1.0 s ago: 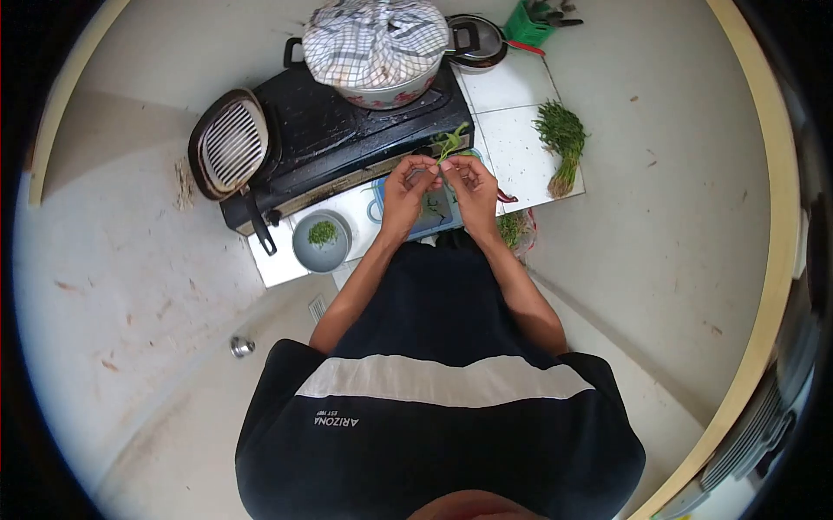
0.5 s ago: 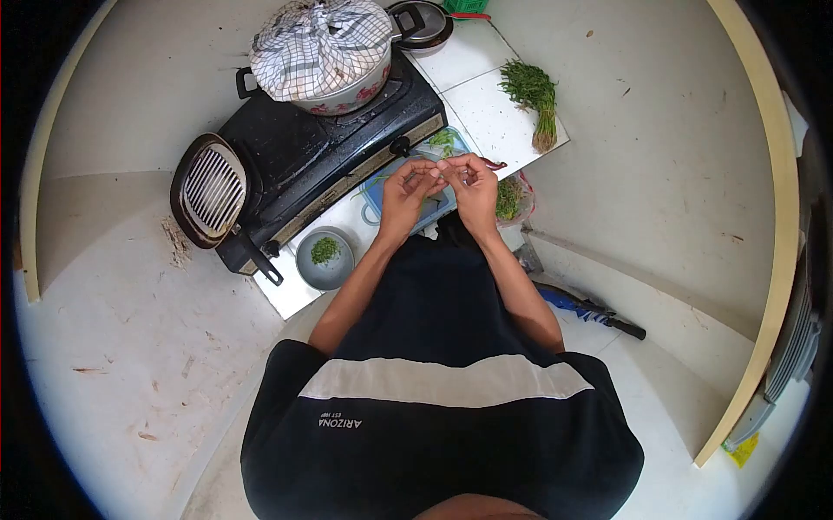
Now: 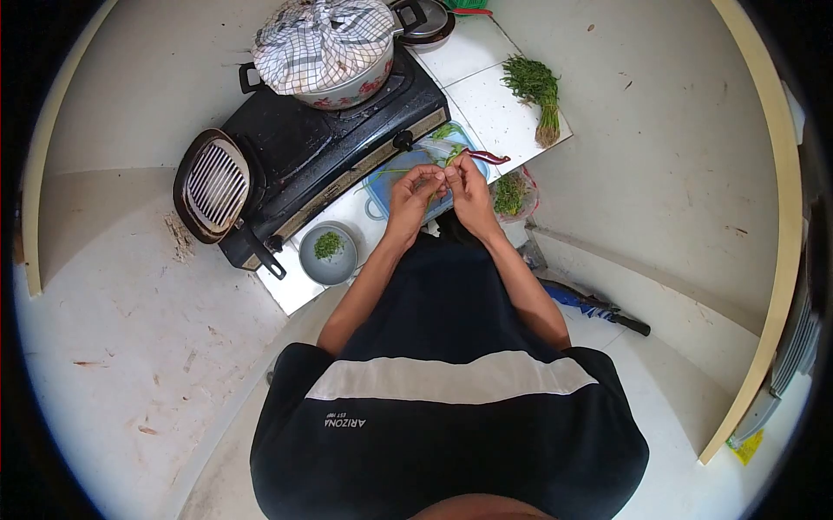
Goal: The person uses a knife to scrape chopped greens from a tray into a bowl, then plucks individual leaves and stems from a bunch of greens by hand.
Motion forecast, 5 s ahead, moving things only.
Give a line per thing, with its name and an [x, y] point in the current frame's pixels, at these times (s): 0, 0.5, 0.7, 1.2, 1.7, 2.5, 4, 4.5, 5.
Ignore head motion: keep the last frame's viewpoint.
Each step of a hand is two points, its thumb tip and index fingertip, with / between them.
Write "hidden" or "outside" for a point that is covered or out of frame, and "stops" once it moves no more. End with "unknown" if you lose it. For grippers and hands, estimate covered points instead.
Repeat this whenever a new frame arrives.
leafy green sprig: [444, 169] [385, 165] [385, 161] [381, 163] [407, 138] [427, 155] [421, 163] [399, 166] [377, 169]
left hand: [441, 175]/[443, 172] [380, 171]/[384, 167] [380, 167]/[385, 164] [376, 166]/[382, 164] [405, 150]/[411, 149] [421, 165]/[425, 163] [416, 165]/[422, 168] [394, 161]/[400, 162] [373, 166]/[377, 166]
right hand: [446, 168]/[446, 172] [451, 158]/[454, 154] [460, 147]/[458, 145] [450, 129]/[455, 127] [411, 140]/[409, 136] [428, 158]/[431, 162] [424, 164]/[421, 170] [444, 159]/[449, 160] [450, 141]/[452, 136]

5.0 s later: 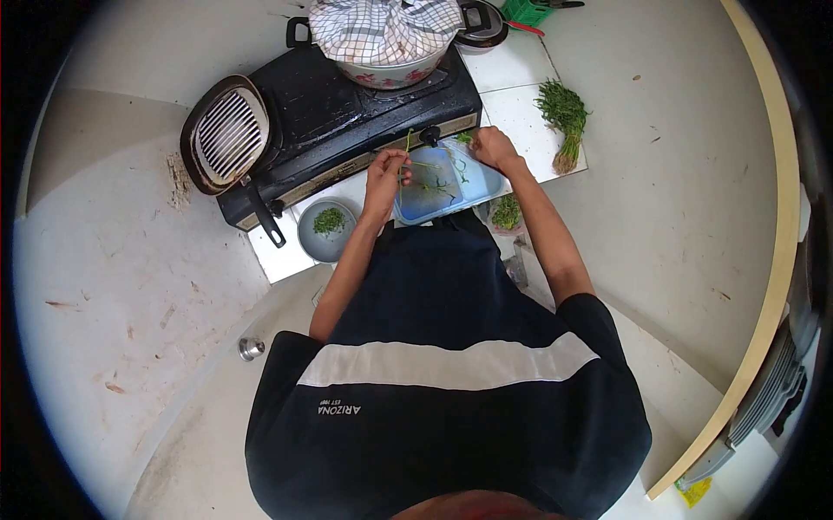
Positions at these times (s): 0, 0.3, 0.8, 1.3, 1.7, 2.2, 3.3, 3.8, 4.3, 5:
leafy green sprig: [405, 159] [402, 161] [424, 153] [440, 161] [438, 165] [440, 170] [413, 185] [404, 179] [421, 167] [448, 169]
left hand: [402, 155]/[406, 155] [398, 156]/[403, 158] [422, 149]/[427, 148] [440, 160]/[443, 159] [440, 162]/[442, 159] [443, 164]/[444, 162] [417, 163]/[419, 164] [408, 155]/[411, 156] [428, 149]/[432, 150] [450, 165]/[449, 162]
right hand: [475, 147]/[478, 143] [483, 137]/[486, 134] [449, 149]/[444, 152] [449, 153]/[447, 150] [446, 159]/[446, 157] [450, 160]/[449, 159] [477, 162]/[480, 159] [482, 137]/[485, 135] [446, 158]/[441, 160] [458, 160]/[452, 160]

